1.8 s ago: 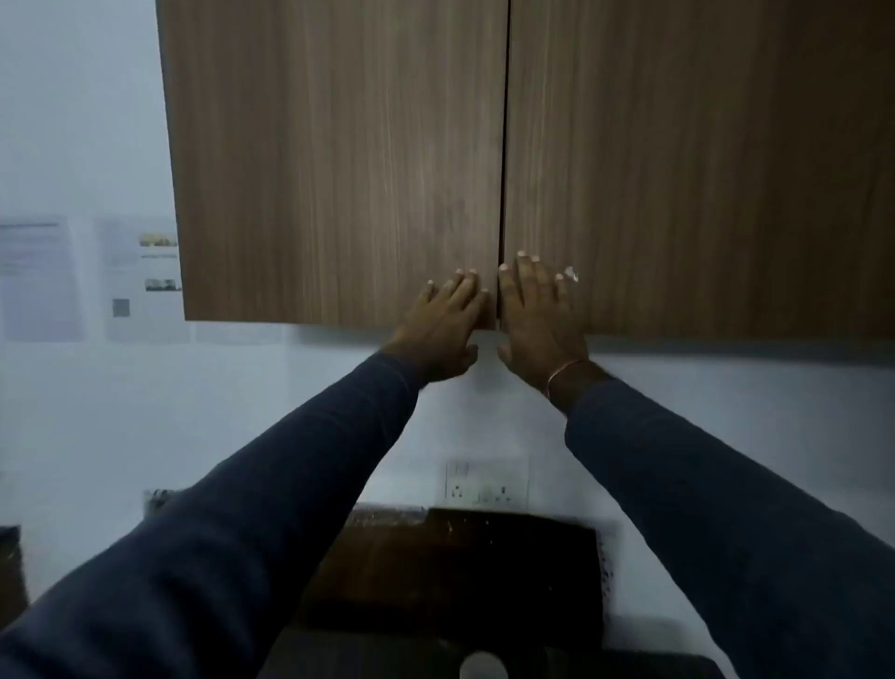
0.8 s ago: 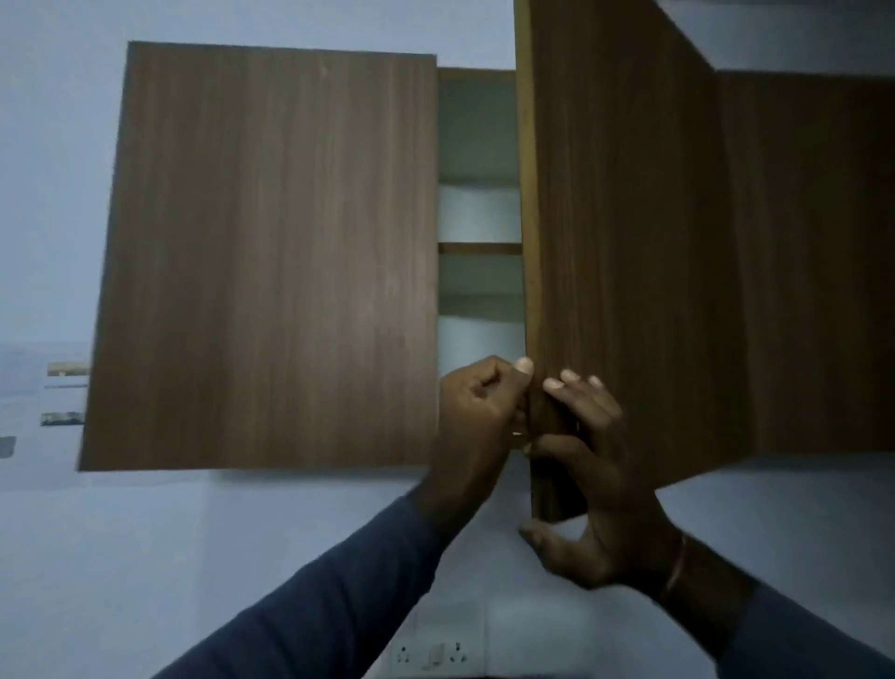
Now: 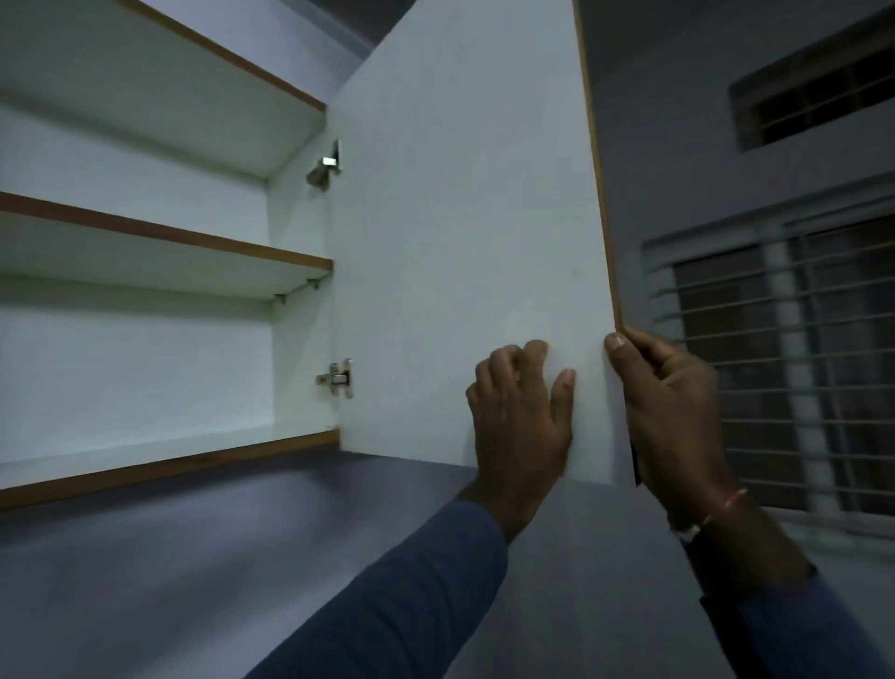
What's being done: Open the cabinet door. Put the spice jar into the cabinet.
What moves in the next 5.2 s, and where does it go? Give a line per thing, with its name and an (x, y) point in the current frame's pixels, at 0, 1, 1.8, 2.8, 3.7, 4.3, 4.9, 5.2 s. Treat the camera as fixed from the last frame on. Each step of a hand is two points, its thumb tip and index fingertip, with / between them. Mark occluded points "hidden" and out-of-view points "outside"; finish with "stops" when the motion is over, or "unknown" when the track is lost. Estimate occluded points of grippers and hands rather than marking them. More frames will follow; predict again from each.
wooden cabinet door, right-hinged: (468, 238) (352, 294) hidden hidden hidden hidden hidden hidden
left hand: (569, 372)/(543, 349) outside outside unknown
right hand: (616, 339)/(605, 326) outside outside unknown

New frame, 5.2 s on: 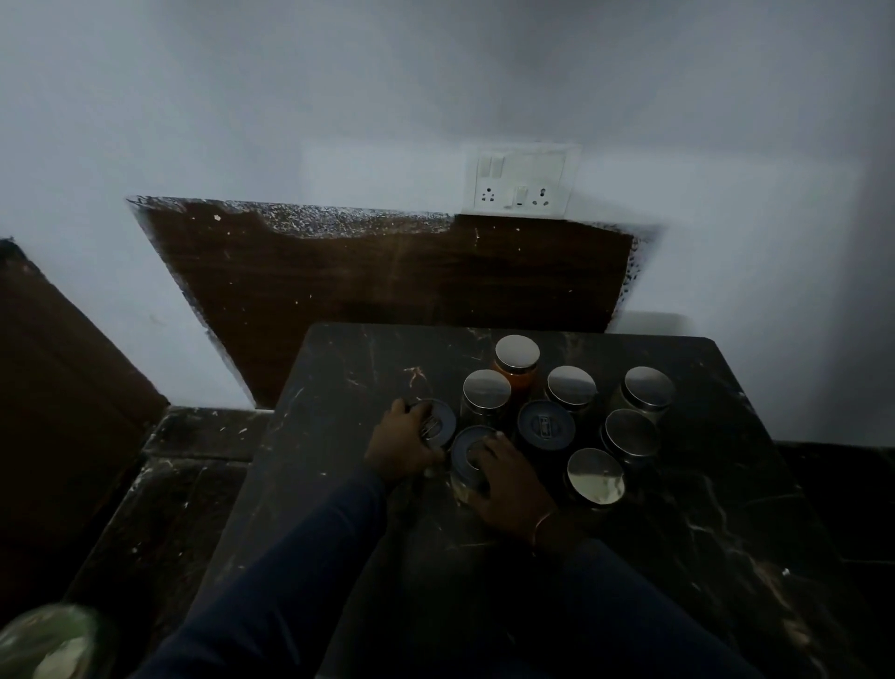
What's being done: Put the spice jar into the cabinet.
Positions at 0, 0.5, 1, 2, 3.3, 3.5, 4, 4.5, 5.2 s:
grey-lidded black pepper jar: (434, 430) (420, 396) (433, 387) outside outside outside outside outside outside
left hand: (447, 454)/(429, 408) (402, 380)/(393, 359) (409, 385)/(417, 363) (460, 118)/outside outside outside outside outside outside
right hand: (460, 486)/(469, 450) (419, 439)/(441, 397) (462, 384)/(450, 371) outside outside outside outside outside outside

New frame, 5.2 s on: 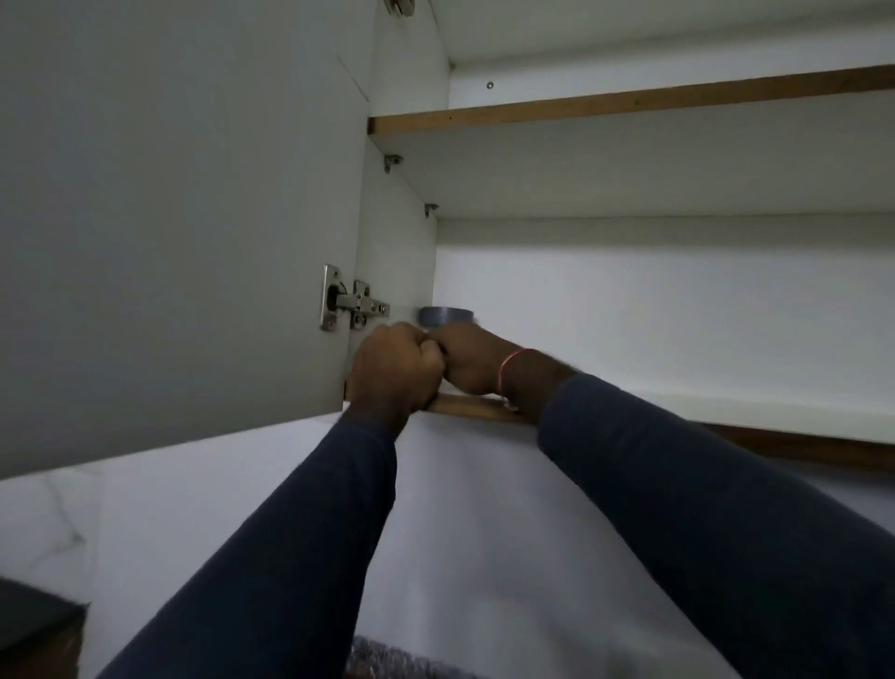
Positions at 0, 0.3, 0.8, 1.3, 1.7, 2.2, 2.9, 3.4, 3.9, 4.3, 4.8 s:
grey-lidded garam masala jar: hidden hidden outside outside outside outside outside outside (564, 333) (525, 342) (502, 344)
left hand: (424, 344)/(418, 370) (450, 440)/(459, 429) outside outside outside outside outside outside (589, 396)/(542, 335) (488, 363)/(471, 385) (476, 358)/(472, 373)
right hand: (445, 361)/(438, 365) (525, 552)/(520, 487) outside unknown

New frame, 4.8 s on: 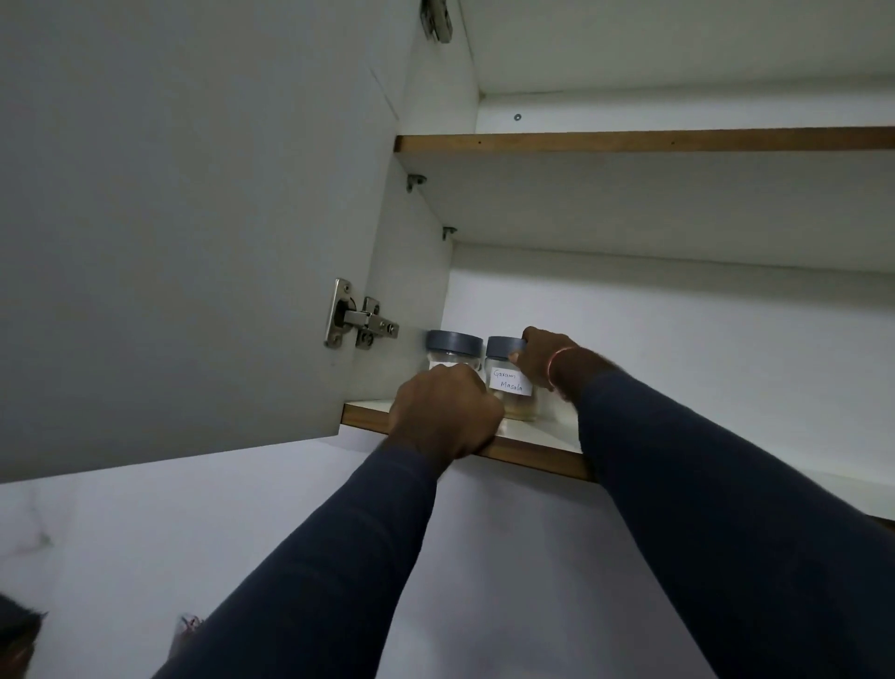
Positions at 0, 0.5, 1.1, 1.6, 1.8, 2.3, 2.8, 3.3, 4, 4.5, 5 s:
grey-lidded garam masala jar: (512, 378) (504, 375) (504, 377) (504, 378) (536, 375) stops
grey-lidded coriander powder jar: hidden hidden hidden hidden hidden hidden hidden hidden outside outside (610, 350)
left hand: (485, 391)/(479, 406) (483, 388)/(480, 402) (481, 384)/(479, 403) (479, 385)/(477, 408) (479, 389)/(477, 415) outside unknown
right hand: (512, 353)/(525, 347) (509, 355)/(520, 352) (526, 348)/(525, 318) (528, 350)/(523, 339) (518, 369)/(518, 364) outside unknown

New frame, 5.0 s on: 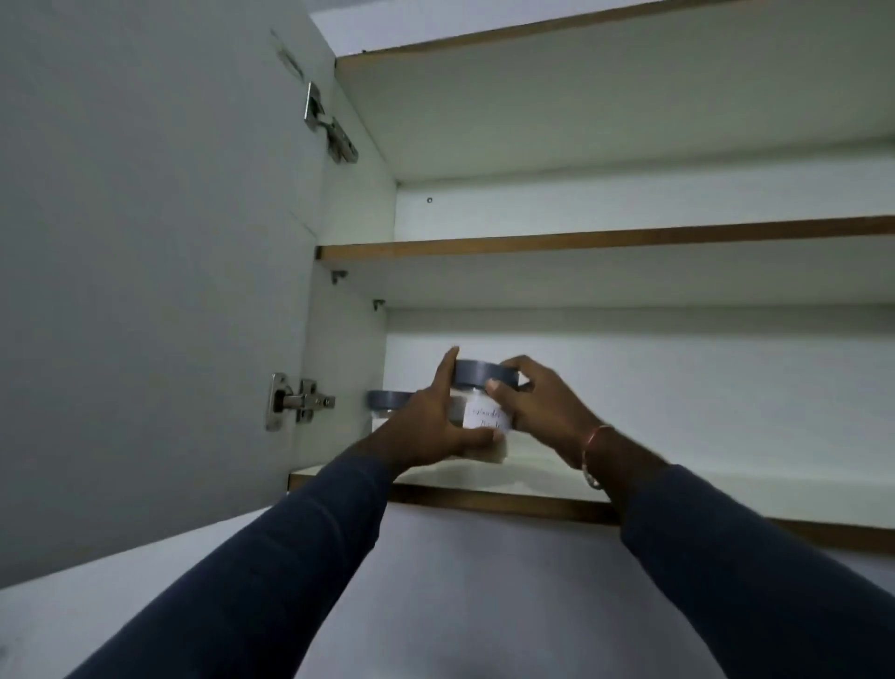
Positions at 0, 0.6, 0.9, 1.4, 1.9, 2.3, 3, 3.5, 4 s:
grey-lidded garam masala jar: (456, 410) (456, 410) (456, 410) (456, 410) (447, 432) stops
grey-lidded coriander powder jar: (485, 409) (490, 431) (489, 430) (488, 429) (488, 428) (488, 428) (487, 416) stops
left hand: (503, 432)/(457, 343) (480, 443)/(470, 399) (473, 441)/(466, 397) (466, 433)/(464, 387) (431, 420)/(442, 388) (420, 411)/(433, 397) (505, 460)/(499, 471) outside outside
right hand: (486, 386)/(491, 379) (486, 408)/(496, 400) (487, 407)/(498, 397) (486, 405)/(499, 399) (486, 406)/(500, 399) (485, 406)/(500, 399) (499, 427)/(514, 439) outside outside

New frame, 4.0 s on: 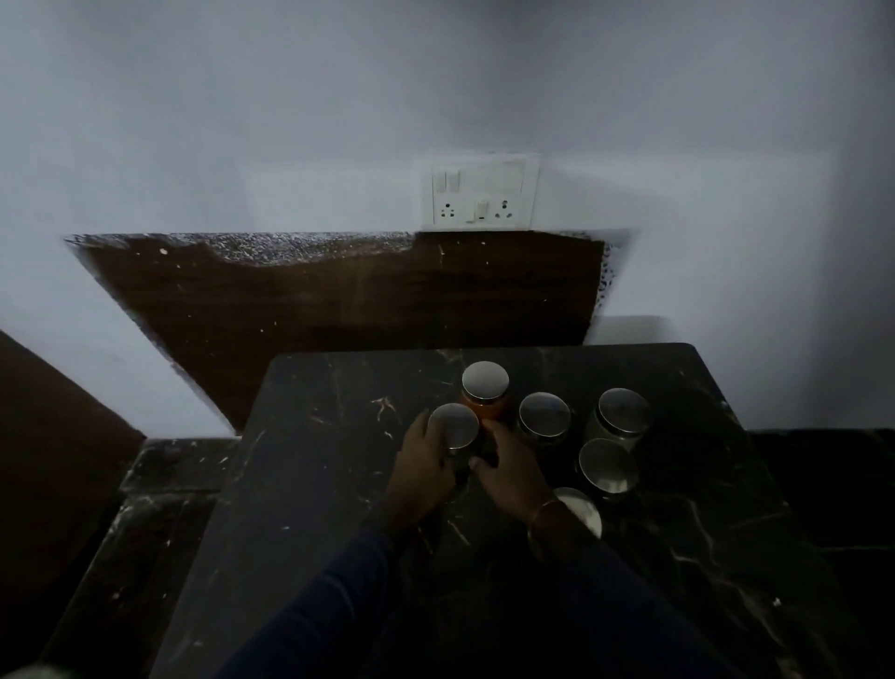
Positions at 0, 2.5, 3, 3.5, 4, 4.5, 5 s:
steel-lidded red chilli powder jar: (485, 389) (428, 421) (416, 427) (399, 162) outside outside outside
steel-lidded glass spice jar: (453, 433) (432, 519) (432, 519) (432, 519) hidden hidden hidden
left hand: (463, 456)/(449, 412) (386, 435)/(395, 429) (376, 430)/(385, 427) (426, 239)/(381, 111) outside outside outside

